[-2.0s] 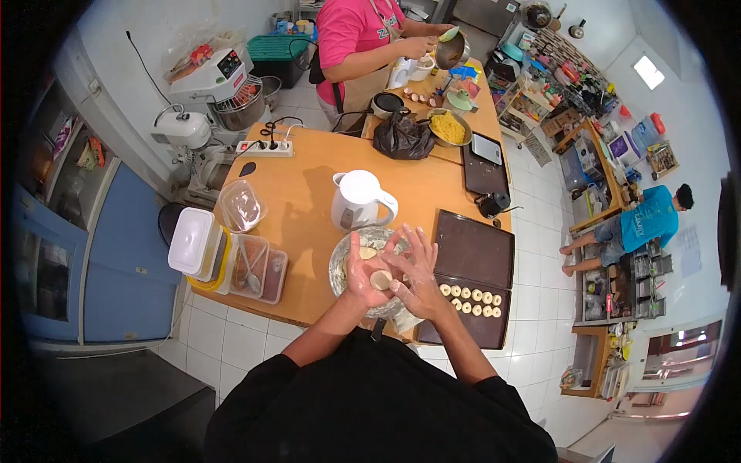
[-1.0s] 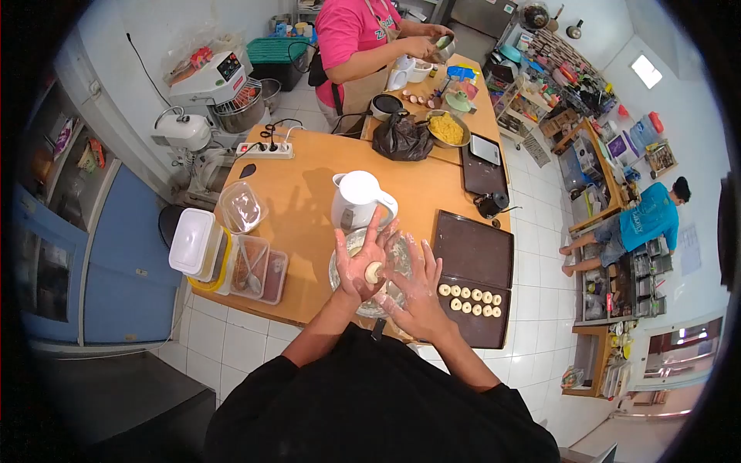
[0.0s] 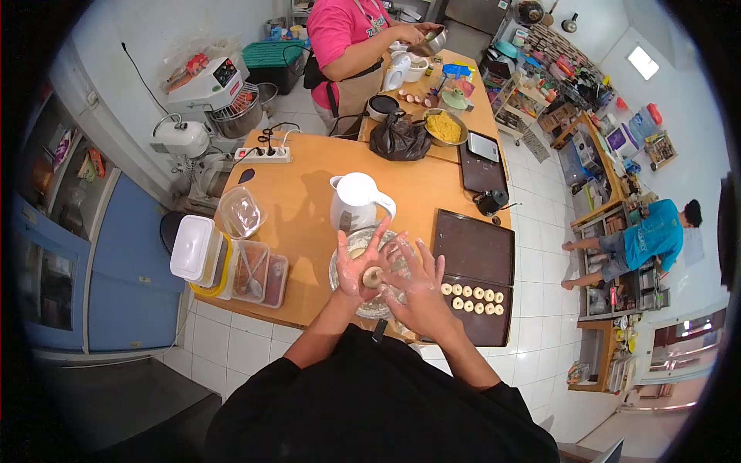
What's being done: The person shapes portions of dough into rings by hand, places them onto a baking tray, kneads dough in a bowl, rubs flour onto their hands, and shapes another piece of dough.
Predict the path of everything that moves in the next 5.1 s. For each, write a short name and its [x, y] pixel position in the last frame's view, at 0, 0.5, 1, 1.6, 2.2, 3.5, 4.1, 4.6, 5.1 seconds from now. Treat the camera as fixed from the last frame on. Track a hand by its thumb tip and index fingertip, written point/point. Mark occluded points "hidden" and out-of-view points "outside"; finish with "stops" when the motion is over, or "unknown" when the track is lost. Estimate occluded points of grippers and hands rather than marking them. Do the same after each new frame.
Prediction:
small dough ring: [373, 277] [372, 276] [372, 278] [371, 278] [371, 276] [373, 280] [373, 285] [379, 274] [372, 296]
left hand: [336, 228]/[388, 216] [334, 229]/[382, 217] [331, 231]/[376, 214] [330, 235]/[375, 218] [331, 236]/[377, 220] [334, 235]/[383, 221] [342, 234]/[393, 228] [364, 246]/[396, 252] [357, 243]/[402, 244]
right hand: [385, 292]/[384, 276] [383, 293]/[381, 276] [370, 298]/[376, 274] unknown

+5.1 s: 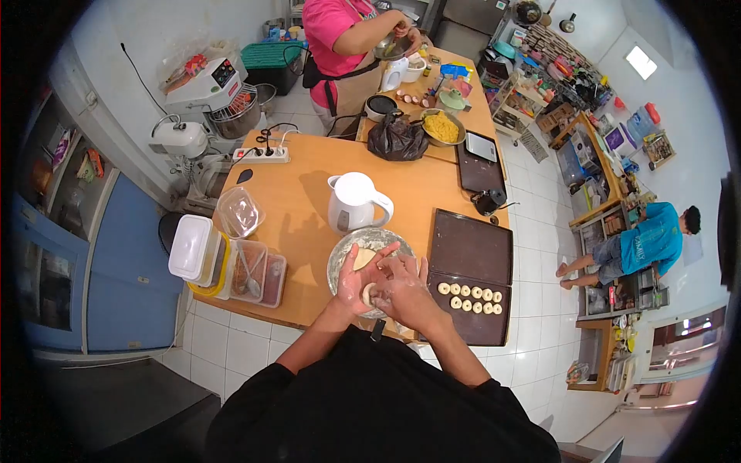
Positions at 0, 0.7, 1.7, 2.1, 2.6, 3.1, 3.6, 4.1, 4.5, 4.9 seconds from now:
small dough ring: [369, 294] [365, 292] [393, 275] [389, 275] [388, 276] [383, 273] [384, 274] [383, 275] [383, 274] [384, 268]
left hand: [355, 242]/[399, 243] [339, 237]/[379, 232] [385, 277]/[383, 270] [385, 279]/[382, 271] [383, 277]/[382, 273] [380, 277]/[378, 269] [375, 271]/[385, 270] [375, 270]/[387, 267] [376, 270]/[382, 269] [373, 267]/[378, 268]
right hand: [378, 299]/[378, 289] [372, 291]/[375, 277] [397, 272]/[396, 262] [394, 276]/[395, 265] [395, 275]/[394, 265] [388, 275]/[389, 266] [390, 274]/[388, 263] [386, 274]/[386, 264] [387, 276]/[388, 262] [388, 271]/[388, 255]

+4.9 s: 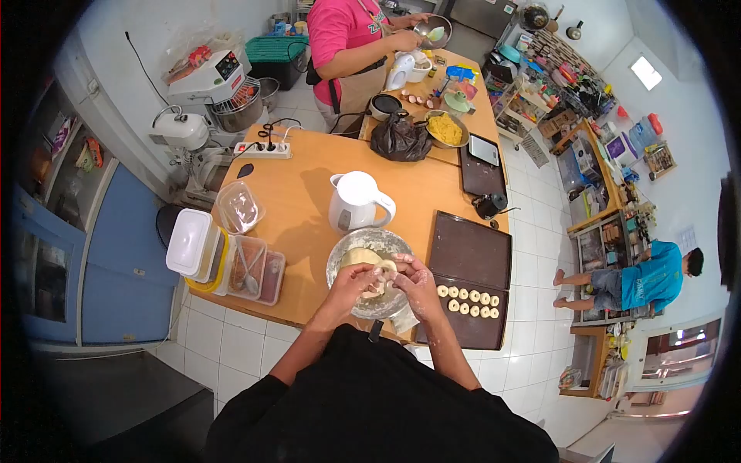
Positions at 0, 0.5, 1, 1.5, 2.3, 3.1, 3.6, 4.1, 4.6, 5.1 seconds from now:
small dough ring: [386, 270] [383, 272] [384, 272] [388, 275] [385, 272] [381, 269] [382, 271] [388, 272] [397, 282] [415, 286]
left hand: [375, 269]/[380, 270] [381, 273]/[382, 269] [377, 273]/[380, 271] [376, 268]/[382, 272] [373, 266]/[379, 270] [376, 271]/[379, 260] [374, 267]/[379, 260] [380, 272]/[383, 269] [393, 282]/[392, 280] [411, 286]/[414, 276]
right hand: [390, 274]/[391, 257] [388, 273]/[386, 272] [392, 272]/[388, 269] [386, 275]/[390, 261] [386, 273]/[386, 259] [387, 272]/[389, 258] [387, 271]/[384, 263] [394, 271]/[390, 265] [404, 280]/[400, 270] [417, 288]/[422, 279]

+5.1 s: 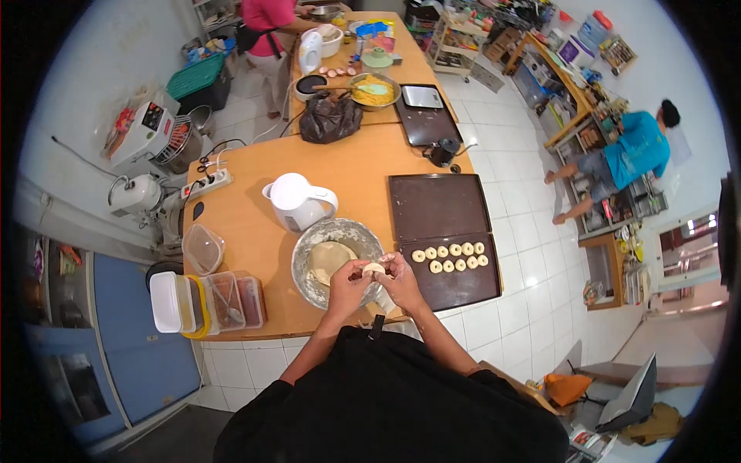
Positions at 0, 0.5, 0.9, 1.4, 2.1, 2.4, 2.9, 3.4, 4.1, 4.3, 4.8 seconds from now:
small dough ring: [374, 270] [410, 265] [425, 273] stops
left hand: [369, 271]/[369, 261] [408, 262]/[408, 255] [421, 266]/[421, 264] [421, 267]/[419, 266] [418, 266]/[417, 264] [417, 266]/[415, 264] [414, 267]/[412, 264] [421, 265]/[418, 263] [364, 266]/[362, 260] [348, 272]/[346, 265] [328, 276]/[321, 268]
right hand: [376, 271]/[380, 260] [416, 269]/[421, 262] [432, 272]/[436, 264] [432, 271]/[435, 268] [431, 269]/[436, 267] [430, 268]/[433, 266] [428, 268]/[433, 267] [432, 269]/[435, 267] [391, 263]/[390, 258] [373, 266]/[372, 260] [339, 275]/[340, 267]

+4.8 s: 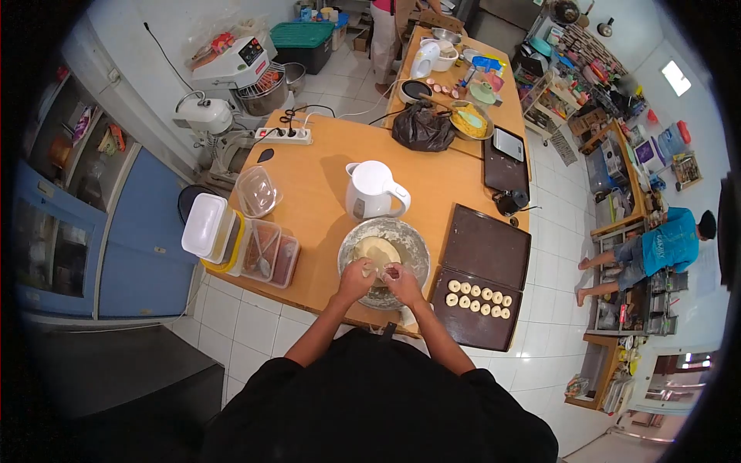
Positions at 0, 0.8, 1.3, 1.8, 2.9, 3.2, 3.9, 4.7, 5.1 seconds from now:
left hand: [374, 270]/[370, 259] [373, 280]/[376, 264] [382, 279]/[387, 249] [385, 275]/[394, 252] [383, 280]/[396, 254] [385, 285]/[397, 257] [386, 276]/[397, 258] [384, 275]/[396, 260] [385, 282]/[397, 258]
right hand: [384, 272]/[386, 266] [386, 277]/[386, 271] [381, 274]/[392, 272] [387, 273]/[391, 273] [384, 276]/[393, 279] [383, 272]/[389, 276] [383, 278]/[392, 279] [385, 291]/[393, 290] [384, 277]/[394, 281]

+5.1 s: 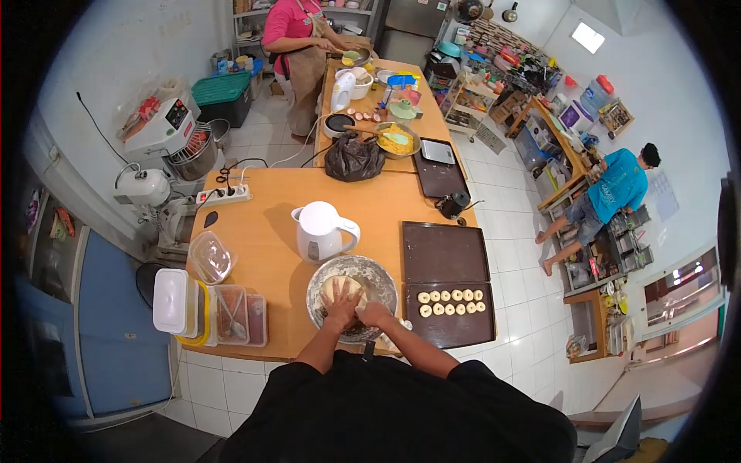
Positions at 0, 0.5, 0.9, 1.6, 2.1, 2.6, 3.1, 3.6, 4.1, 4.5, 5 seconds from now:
small piece of dough: hidden hidden hidden hidden [378, 301] [367, 302] [357, 290] [364, 289] hidden hidden hidden
left hand: [357, 313]/[362, 288] [357, 311]/[365, 290] [354, 309]/[362, 290] [354, 309]/[362, 292] [355, 311]/[360, 290] [360, 319]/[361, 289] [362, 293]/[363, 280] [354, 274]/[371, 276] [368, 306]/[390, 282] [337, 276]/[356, 266] [334, 288]/[347, 272]
right hand: [355, 309]/[366, 310] [356, 314]/[359, 311] [363, 320]/[365, 315] [368, 314]/[373, 316] [372, 299]/[374, 299] [371, 301]/[367, 293] [369, 296]/[381, 272] [373, 283]/[377, 266] [352, 294]/[369, 267] [343, 301]/[345, 275] [346, 293]/[345, 273]

